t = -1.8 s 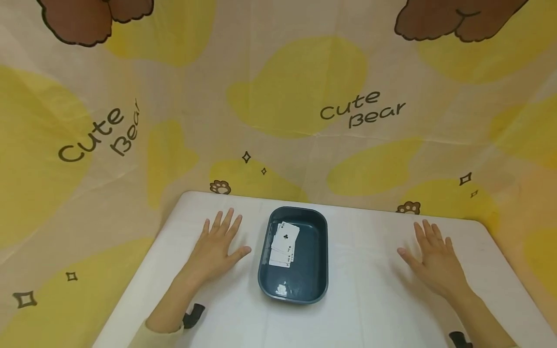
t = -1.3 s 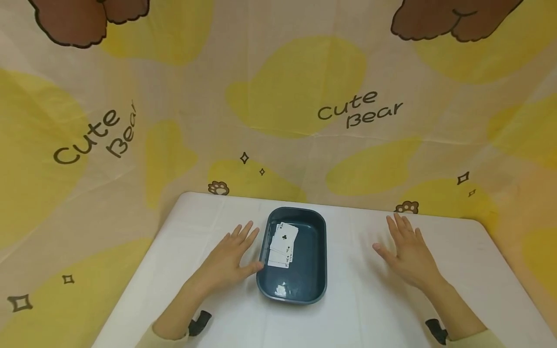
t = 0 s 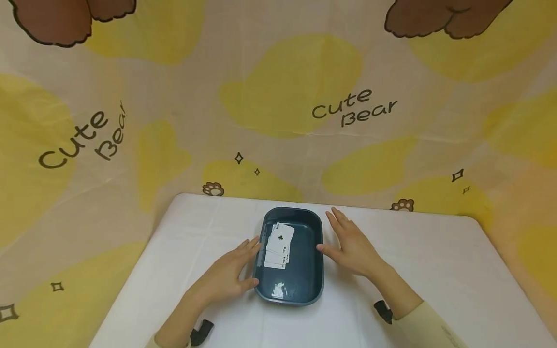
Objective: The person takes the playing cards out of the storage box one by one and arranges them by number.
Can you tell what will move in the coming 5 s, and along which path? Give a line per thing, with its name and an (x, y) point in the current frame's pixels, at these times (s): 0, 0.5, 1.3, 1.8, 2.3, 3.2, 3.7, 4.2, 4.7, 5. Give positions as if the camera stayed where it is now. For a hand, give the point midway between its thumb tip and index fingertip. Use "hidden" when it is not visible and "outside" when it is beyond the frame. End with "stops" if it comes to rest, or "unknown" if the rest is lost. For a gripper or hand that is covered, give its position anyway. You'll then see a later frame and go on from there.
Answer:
right hand: (319, 230) (299, 229) (278, 227) (276, 234) (275, 239) (274, 240) (274, 240) (271, 245) (271, 245) (271, 237)

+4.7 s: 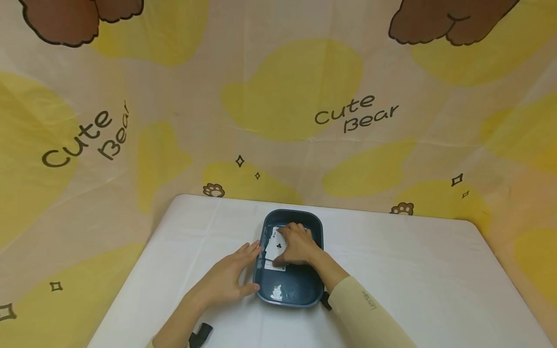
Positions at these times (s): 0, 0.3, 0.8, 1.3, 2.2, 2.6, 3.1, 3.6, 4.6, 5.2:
ace of clubs playing card: (278, 246) (279, 239) (282, 235) (294, 229) (334, 224) (343, 232) (346, 238) (347, 243) stops
right hand: (271, 247) (272, 239) (274, 236) (286, 230) (327, 225) (338, 233) (341, 239) (340, 246) stops

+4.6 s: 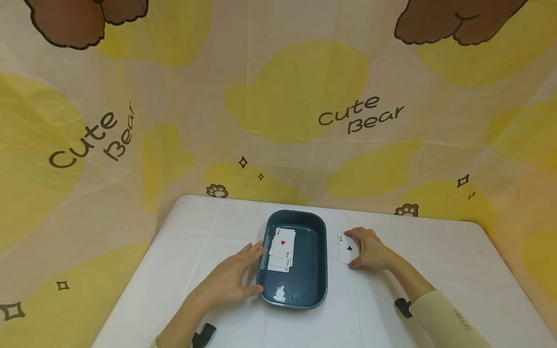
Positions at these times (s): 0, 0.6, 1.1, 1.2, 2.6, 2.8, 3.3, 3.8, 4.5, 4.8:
right hand: (343, 252) (344, 252) (347, 238) (348, 231) (301, 233) (294, 235) (278, 240) stops

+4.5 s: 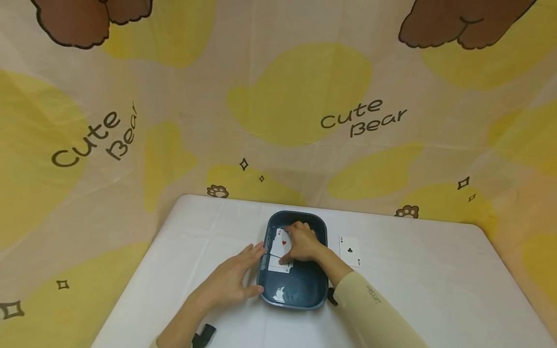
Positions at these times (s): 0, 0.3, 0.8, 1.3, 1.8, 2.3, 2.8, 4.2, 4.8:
ace of hearts playing card: (284, 244) (284, 243) (284, 240) (287, 239) (290, 237) (297, 234) (309, 232) (362, 235) (374, 244)
right hand: (278, 246) (278, 245) (278, 242) (280, 242) (284, 240) (292, 237) (305, 235) (356, 237) (370, 247)

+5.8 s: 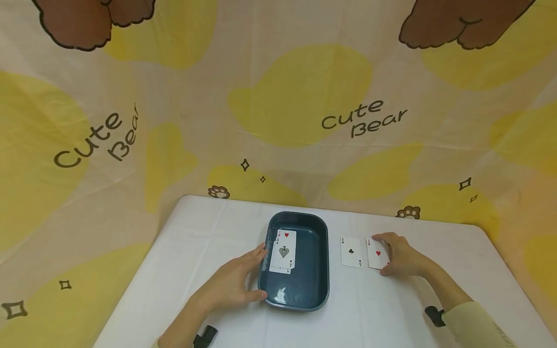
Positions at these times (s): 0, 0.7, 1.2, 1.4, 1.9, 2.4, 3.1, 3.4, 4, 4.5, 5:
right hand: (373, 258) (373, 259) (375, 244) (373, 240) (363, 235) (345, 233) (310, 238) (295, 242) (283, 247) (277, 253) (279, 254)

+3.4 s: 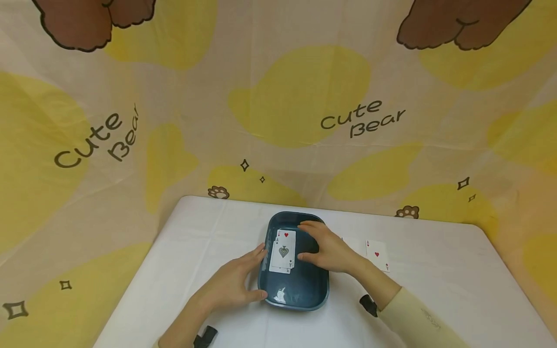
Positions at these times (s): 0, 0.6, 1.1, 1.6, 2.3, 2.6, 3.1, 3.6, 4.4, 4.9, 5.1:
ace of spades playing card: (284, 251) (284, 251) (284, 251) (284, 251) (283, 253) (284, 254) (284, 255) (284, 256) (285, 250) (293, 243) (299, 241)
right hand: (295, 242) (282, 247) (277, 253) (278, 254) (277, 255) (277, 256) (277, 258) (277, 258) (277, 250) (285, 244) (291, 242)

